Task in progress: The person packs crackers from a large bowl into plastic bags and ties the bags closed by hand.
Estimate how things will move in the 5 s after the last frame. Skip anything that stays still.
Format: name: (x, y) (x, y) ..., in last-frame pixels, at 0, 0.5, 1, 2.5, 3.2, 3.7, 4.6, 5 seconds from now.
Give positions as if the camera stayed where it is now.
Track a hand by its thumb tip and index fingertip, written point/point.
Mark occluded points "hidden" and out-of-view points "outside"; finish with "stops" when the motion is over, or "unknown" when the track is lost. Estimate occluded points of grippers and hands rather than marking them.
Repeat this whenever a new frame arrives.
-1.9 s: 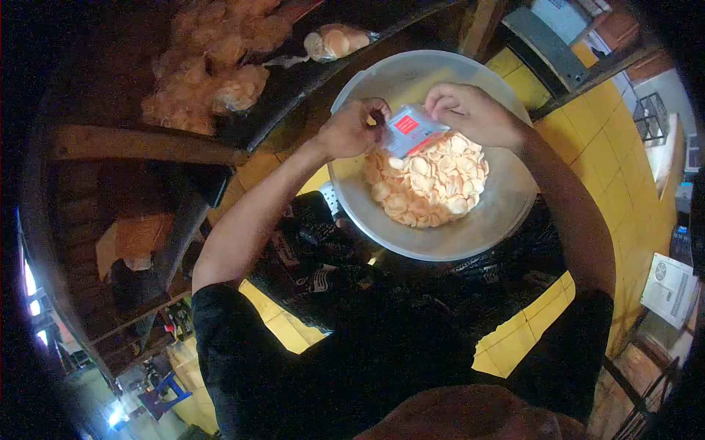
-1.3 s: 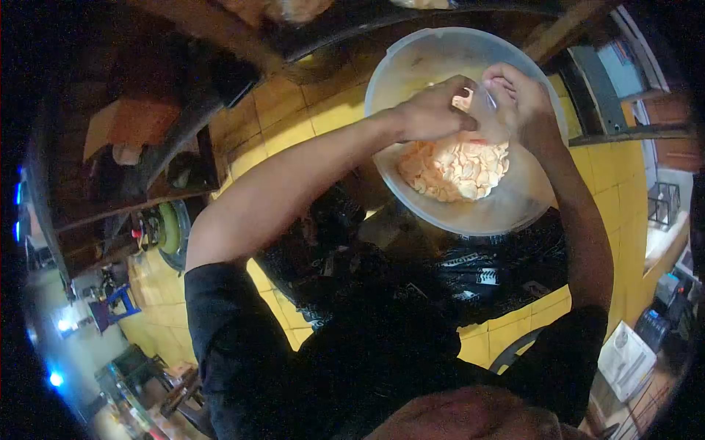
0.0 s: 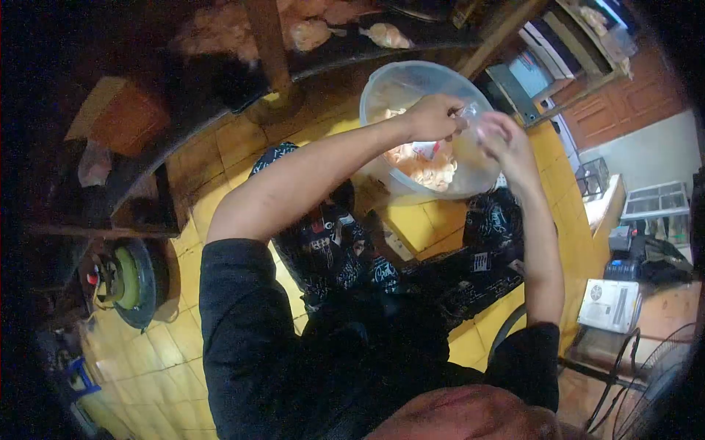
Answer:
clear plastic bag: (468, 113) (457, 85) (451, 111) (412, 101) (409, 101) (432, 104) (414, 103) (408, 111)
left hand: (468, 125)/(467, 123) (461, 99)/(449, 102) (469, 117)/(460, 108) (405, 88)/(412, 88) (397, 90)/(406, 86) (434, 110)/(438, 78) (425, 92)/(426, 87) (413, 88)/(416, 85)
right hand: (481, 131)/(482, 125) (489, 265)/(488, 260) (492, 188)/(492, 174) (391, 178)/(388, 163) (437, 108)/(431, 101) (434, 99)/(429, 91) (440, 87)/(435, 87) (436, 92)/(427, 90)

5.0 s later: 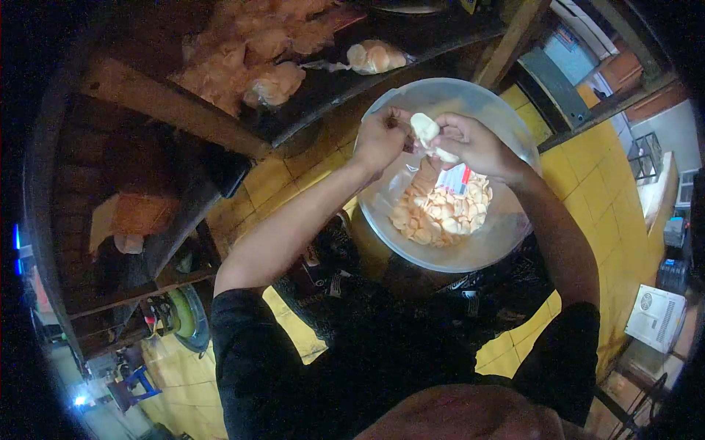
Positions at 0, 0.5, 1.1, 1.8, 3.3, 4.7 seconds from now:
clear plastic bag: (403, 165) (400, 170) (405, 165) (410, 162) (392, 159) (421, 168)
left hand: (408, 128)/(413, 120) (430, 122)/(430, 125) (418, 139)/(422, 134) (410, 133)/(416, 125) (387, 127)/(397, 122) (421, 157)/(431, 132)
right hand: (434, 138)/(425, 132) (430, 148)/(420, 135) (431, 144)/(424, 135) (424, 144)/(426, 133) (416, 201)/(411, 187) (439, 150)/(436, 136)

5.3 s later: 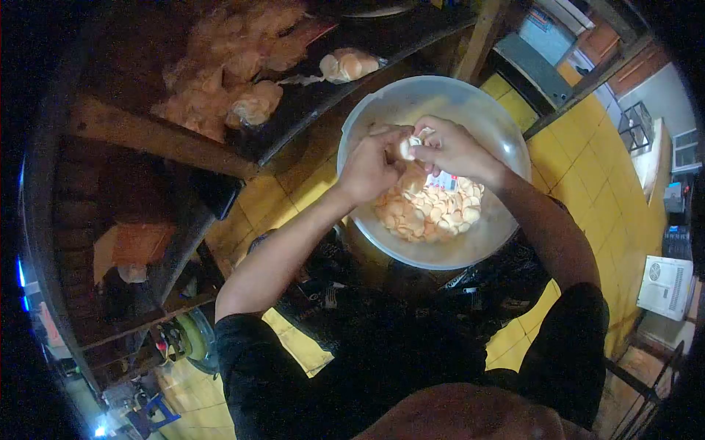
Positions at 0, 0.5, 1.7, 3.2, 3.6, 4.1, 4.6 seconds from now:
clear plastic bag: (408, 174) (387, 177) (392, 172) (403, 186) (402, 187) (391, 173) (382, 175)
handful of crackers: (411, 150) (398, 147) (396, 163) hidden hidden hidden hidden
left hand: (400, 163)/(409, 132) (382, 139)/(391, 121) (399, 130)/(400, 127) (417, 134)/(420, 125) (426, 167)/(425, 173) (413, 145)/(404, 160) (407, 151)/(408, 152)
right hand: (412, 150)/(411, 140) (408, 155)/(404, 143) (403, 154)/(406, 135) (402, 147)/(401, 141) (435, 108)/(431, 113) (422, 142)/(417, 125) (426, 135)/(425, 127)

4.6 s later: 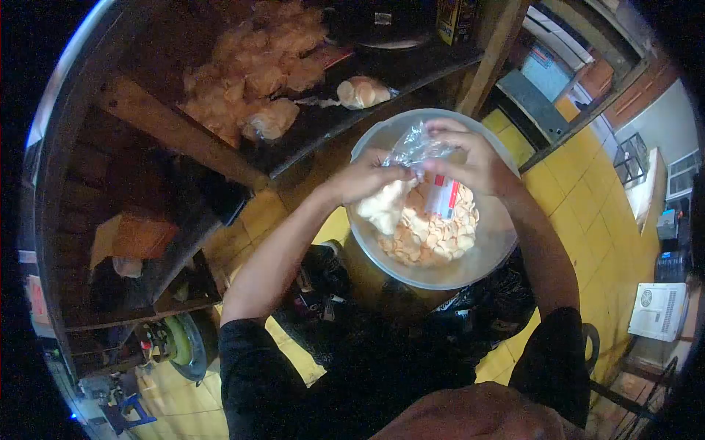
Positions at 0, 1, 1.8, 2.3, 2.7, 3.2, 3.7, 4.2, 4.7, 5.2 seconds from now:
clear plastic bag: (388, 196) (393, 201) (421, 190) (386, 109) (395, 82) (452, 161) (480, 139) (453, 200) (398, 106) (433, 134)
left hand: (412, 176)/(411, 178) (416, 168)/(425, 172) (438, 168)/(441, 185) (407, 122)/(413, 149) (401, 112)/(409, 122) (415, 175)/(405, 179) (453, 218)/(439, 198) (399, 337)/(401, 324) (438, 399)/(449, 398) (444, 273)/(429, 262)
right hand: (430, 162)/(429, 155) (421, 160)/(402, 134) (449, 127)/(442, 136) (426, 157)/(435, 153) (455, 119)/(443, 130) (427, 166)/(423, 163) (462, 170)/(468, 165) (427, 329)/(428, 300) outside/(473, 436) (456, 250)/(452, 212)

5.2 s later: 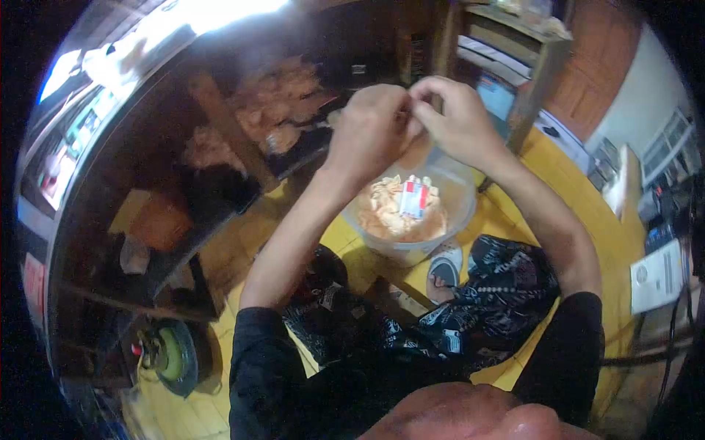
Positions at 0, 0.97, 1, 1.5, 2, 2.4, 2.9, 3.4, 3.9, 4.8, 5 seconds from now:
clear plastic bag: (414, 145) (418, 183) (418, 184) (410, 209) (368, 150) (333, 105) stops
clear plastic pitcher: (536, 9) (536, 9) (536, 9) (536, 9) (536, 9) (536, 9) (536, 9) (536, 9) (543, 20) (371, 123) (353, 159)
left hand: (417, 120)/(407, 105) (392, 138)/(396, 128) (392, 137)/(396, 128) (431, 171)/(430, 164) (303, 129)/(295, 127) (328, 123)/(314, 119) (344, 115)/(336, 100) (374, 167)/(377, 140) (329, 176)/(324, 150) (320, 176)/(323, 154) (310, 180)/(314, 160)
right hand: (417, 104)/(414, 102) (402, 140)/(404, 133) (401, 140)/(404, 136) (443, 147)/(439, 149) (660, 314)/(667, 312) (666, 318)/(672, 320) (666, 284)/(674, 278) (551, 23)/(562, 21) (544, 25)/(555, 26) (400, 146)/(410, 120) (375, 187)/(388, 153)

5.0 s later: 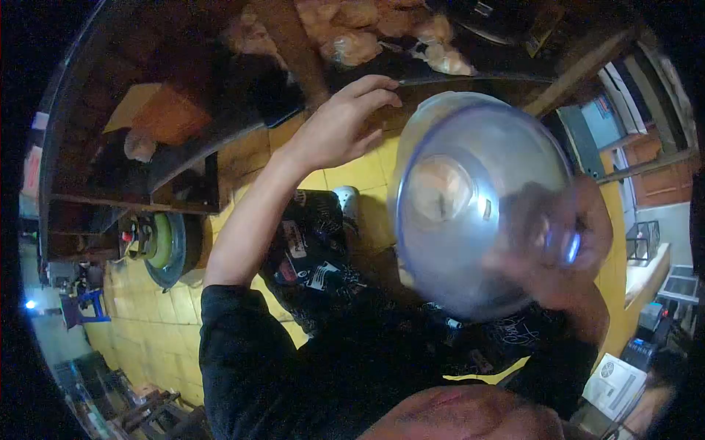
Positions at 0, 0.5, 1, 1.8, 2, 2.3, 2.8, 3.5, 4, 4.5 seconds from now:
clear plastic pitcher: (485, 209) (482, 271) (495, 277) (506, 263) (508, 265) (508, 265) (515, 264) (518, 266) (520, 274) (516, 289)
left hand: (379, 129)/(396, 104) (366, 124)/(380, 100) (377, 133)/(390, 109) (380, 144)/(390, 119) (380, 145)/(389, 121) (380, 146)/(389, 122) (382, 147)/(386, 123) (378, 148)/(382, 125) (377, 150)/(381, 125) (372, 151)/(376, 126)
right hand: (484, 252)/(534, 221) (483, 229)/(523, 206) (475, 238)/(511, 218) (473, 236)/(506, 216) (471, 236)/(505, 217) (472, 240)/(503, 219) (473, 240)/(506, 220) (475, 242)/(507, 223) (473, 246)/(505, 226) (472, 253)/(508, 235)

